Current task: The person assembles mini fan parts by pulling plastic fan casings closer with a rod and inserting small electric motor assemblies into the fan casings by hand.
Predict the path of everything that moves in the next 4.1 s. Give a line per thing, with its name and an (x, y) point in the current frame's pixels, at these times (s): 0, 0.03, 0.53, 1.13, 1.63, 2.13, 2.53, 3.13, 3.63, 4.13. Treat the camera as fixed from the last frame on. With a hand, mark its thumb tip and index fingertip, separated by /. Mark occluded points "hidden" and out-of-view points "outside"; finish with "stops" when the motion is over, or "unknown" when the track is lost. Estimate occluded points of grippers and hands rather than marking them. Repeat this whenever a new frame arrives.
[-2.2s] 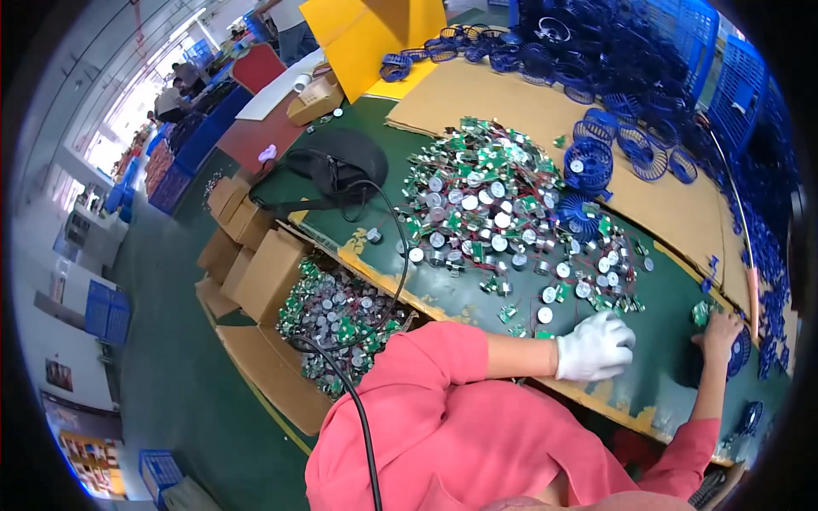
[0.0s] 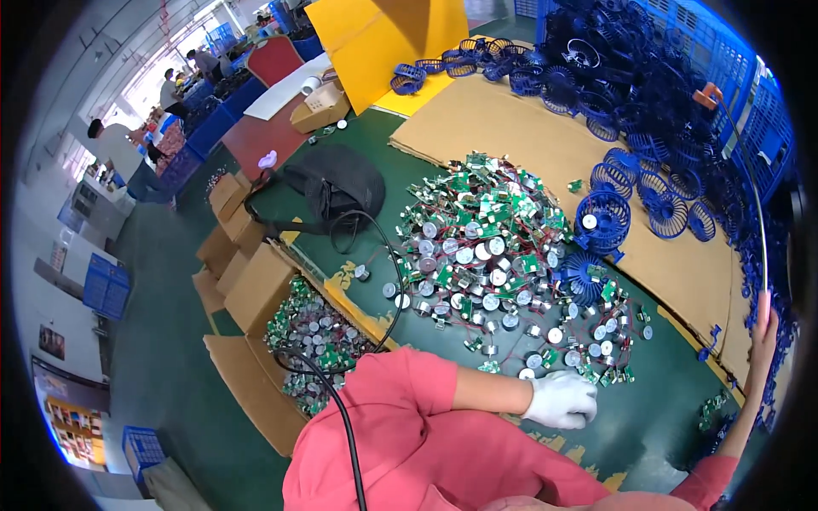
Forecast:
metal rod with pink handle: (763, 230) (762, 220) (729, 153) (720, 241) (745, 224) (683, 135) (697, 178) (738, 225) (655, 97) (681, 209)
right hand: (758, 322)/(768, 309) (759, 311)/(769, 296) (731, 189)/(735, 182) (724, 334)/(737, 295) (722, 367)/(743, 341) (690, 165)/(691, 160) (717, 238)/(716, 210) (743, 326)/(753, 299) (671, 148)/(669, 125) (711, 314)/(718, 268)

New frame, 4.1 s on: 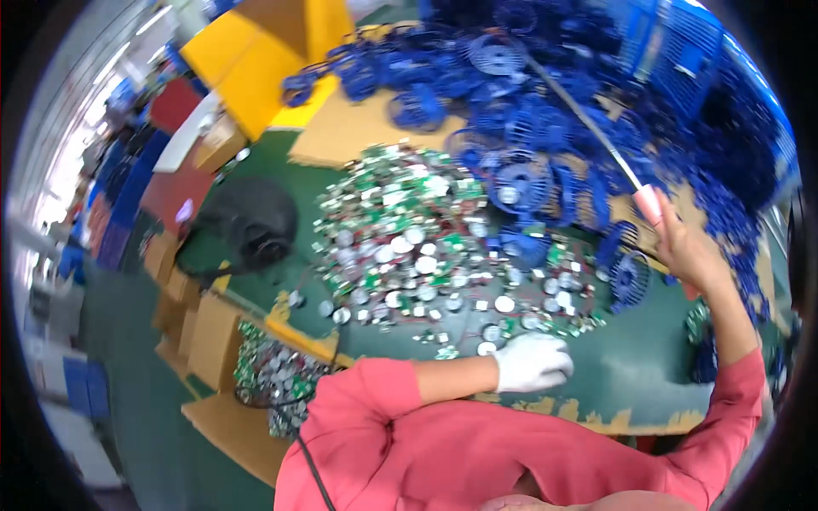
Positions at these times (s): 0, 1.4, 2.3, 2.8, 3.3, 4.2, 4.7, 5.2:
metal rod with pink handle: (603, 141) (659, 178) (627, 66) (674, 170) (674, 152) (671, 117) (644, 58) (657, 116)
left hand: (562, 380)/(564, 373) (553, 385)/(560, 373) (537, 395)/(549, 382) (554, 382)/(560, 364) (564, 381)/(573, 367) (555, 383)/(565, 370) stops
right hand: (665, 233)/(659, 187) (689, 282)/(694, 232) (645, 116)/(646, 104) (699, 282)/(708, 252) unknown

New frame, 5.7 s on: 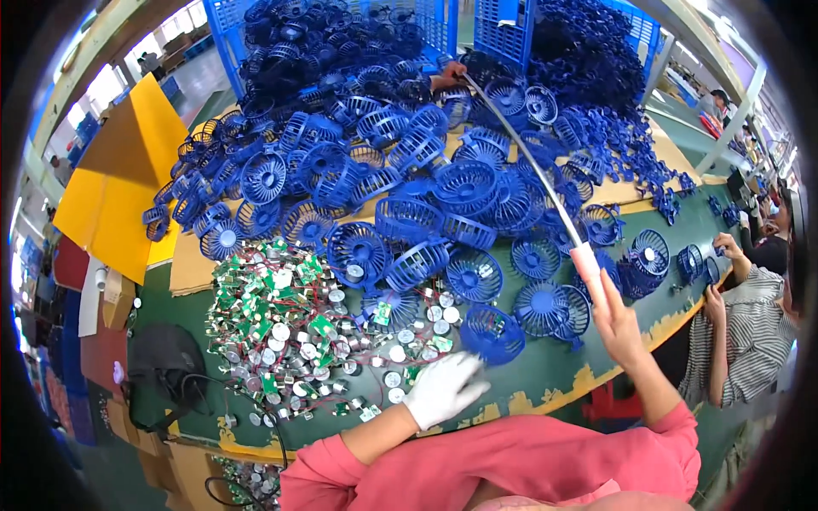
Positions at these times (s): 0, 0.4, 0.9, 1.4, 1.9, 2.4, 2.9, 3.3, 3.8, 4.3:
metal rod with pink handle: (543, 181) (587, 163) (571, 169) (554, 162) stops
blue fan casing: (492, 335) (501, 322) (501, 322) (501, 322) (501, 322) (507, 330) (486, 402) (465, 432) (460, 460) (466, 444)
small motor with wired circuit board: hidden hidden (394, 396) (394, 396) (394, 396) (383, 374) (373, 355) (338, 372) (421, 454) (431, 452)
left hand: (484, 387)/(484, 361) (481, 376)/(471, 323) (498, 456)/(501, 441) (466, 441)/(461, 435) (463, 405)/(455, 395) (433, 394)/(420, 384) (398, 368)/(382, 361) (368, 379)/(324, 355) (432, 450)/(424, 414) (433, 455)/(428, 432)
right hand: (597, 309)/(606, 269) (605, 260)/(622, 228) (577, 227)/(584, 199) (535, 437)/(532, 429) (532, 403)/(531, 401) (536, 342)/(522, 336) (506, 402)/(501, 396) (478, 414)/(465, 398) (525, 373)/(503, 366) (463, 437)/(465, 425)

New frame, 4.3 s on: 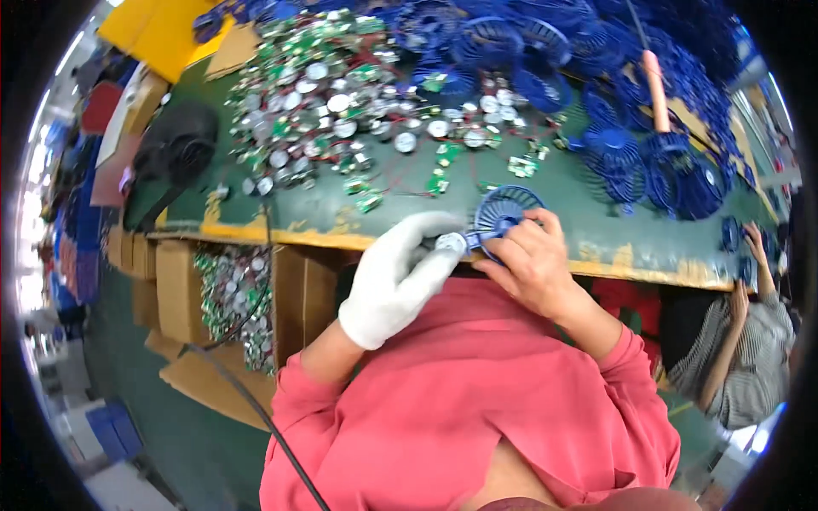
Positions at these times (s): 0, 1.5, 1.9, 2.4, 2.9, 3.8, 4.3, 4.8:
stack of blue fan casings with motors: (694, 187) (694, 187) (694, 187) (694, 187) (719, 184) (729, 190) stops
blue fan casing: (509, 220) (594, 234) (568, 226) (562, 230) (558, 229) (551, 225) (562, 219) (562, 219)
small motor with wired circuit board: (450, 245) (558, 235) (543, 235) (525, 235) (523, 232) (525, 229) hidden hidden
blue fan casing: (662, 172) (662, 172) (662, 172) (662, 172) (662, 172) (733, 159) (573, 209) (556, 218)
left hand: (450, 253)/(452, 226) (513, 250)/(535, 229) (484, 255)/(504, 231) (487, 250)/(512, 232) (488, 251)/(509, 230) (488, 252)/(507, 230) (432, 166)/(433, 147) (439, 129)/(433, 117)
right hand: (482, 267)/(492, 249) (551, 250)/(559, 241) (533, 253)/(535, 245) (614, 229)/(625, 206) (692, 197)/(711, 163) (727, 157)/(722, 148) (611, 244)/(603, 238) (602, 213)/(593, 191)

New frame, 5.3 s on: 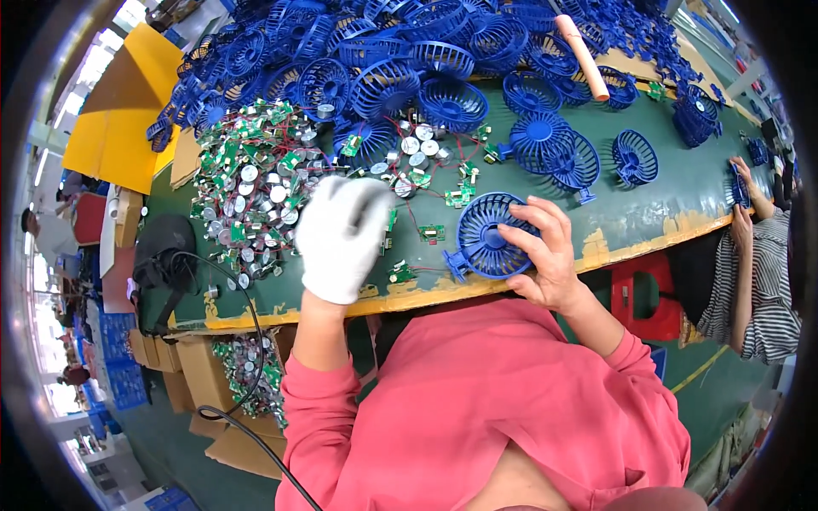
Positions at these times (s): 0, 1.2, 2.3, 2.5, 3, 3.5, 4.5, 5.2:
blue fan casing: (497, 234) (510, 221) (502, 227) (494, 233) (489, 236) (496, 236) stops
small motor with wired circuit board: (373, 198) (406, 68) (496, 260) (508, 238) hidden hidden (497, 244) hidden
blue fan casing: (634, 157) (634, 157) (634, 157) (634, 157) (634, 157) (634, 157) (641, 166) (500, 228)
small motor with wired circuit board: hidden hidden hidden hidden hidden hidden (324, 205) (395, 258)
left hand: (383, 199)/(380, 190) (408, 51)/(412, 73) (478, 288)/(484, 263) (479, 290)/(474, 248) (452, 269)/(462, 242) (455, 269)/(465, 244) (350, 214)/(336, 201) (393, 268)/(374, 250)
right hand: (503, 288)/(503, 228) (512, 266)/(515, 221) (490, 289)/(493, 246) (496, 254)/(496, 226) (499, 245)/(507, 243) (496, 263)/(494, 242) (636, 183)/(641, 168) (489, 299)/(484, 250)

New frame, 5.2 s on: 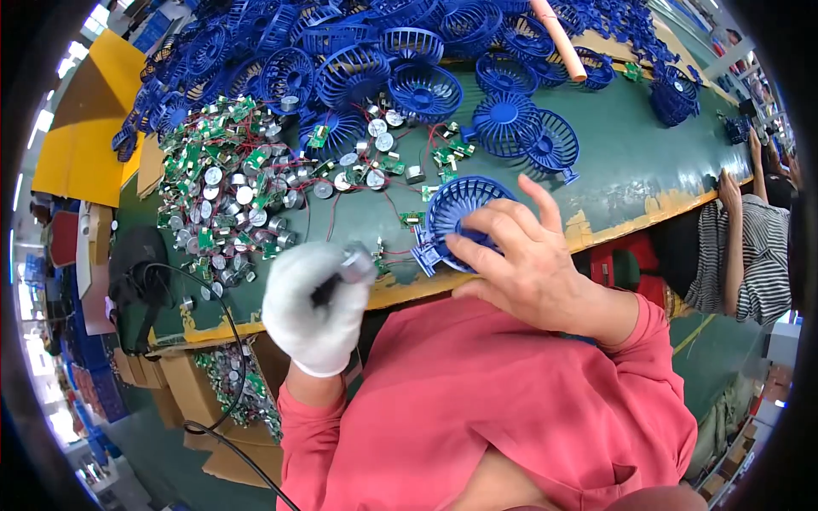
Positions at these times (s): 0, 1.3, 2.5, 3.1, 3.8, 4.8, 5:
blue fan casing: (468, 231) (470, 231) (624, 192) (653, 101) stops
blue fan casing: (469, 226) (470, 227) (626, 186) (656, 97) stops
blue fan casing: (472, 218) (470, 222) (630, 178) (658, 92) stops
small motor with wired circuit board: (357, 264) (469, 226) hidden (658, 94) stops
blue fan casing: (550, 141) (550, 141) (550, 141) (567, 147) (496, 227) stops
small motor with wired circuit board: hidden hidden hidden (377, 144) (278, 147) (486, 228) (489, 229)
blue fan casing: (424, 91) (424, 91) (424, 91) (424, 91) (418, 144) (411, 147) (411, 147)
left hand: (360, 268)/(337, 252) (445, 269)/(445, 235) (364, 231)/(361, 217) (386, 179)/(406, 161) (267, 157)/(262, 139) (474, 284)/(459, 215) (466, 275)/(466, 234)
right hand: (465, 291)/(456, 241) (482, 236)/(480, 219) (619, 221)/(623, 181) (584, 175)/(569, 157) (531, 254)/(525, 247) (492, 247)/(484, 221) (497, 240)/(488, 218)

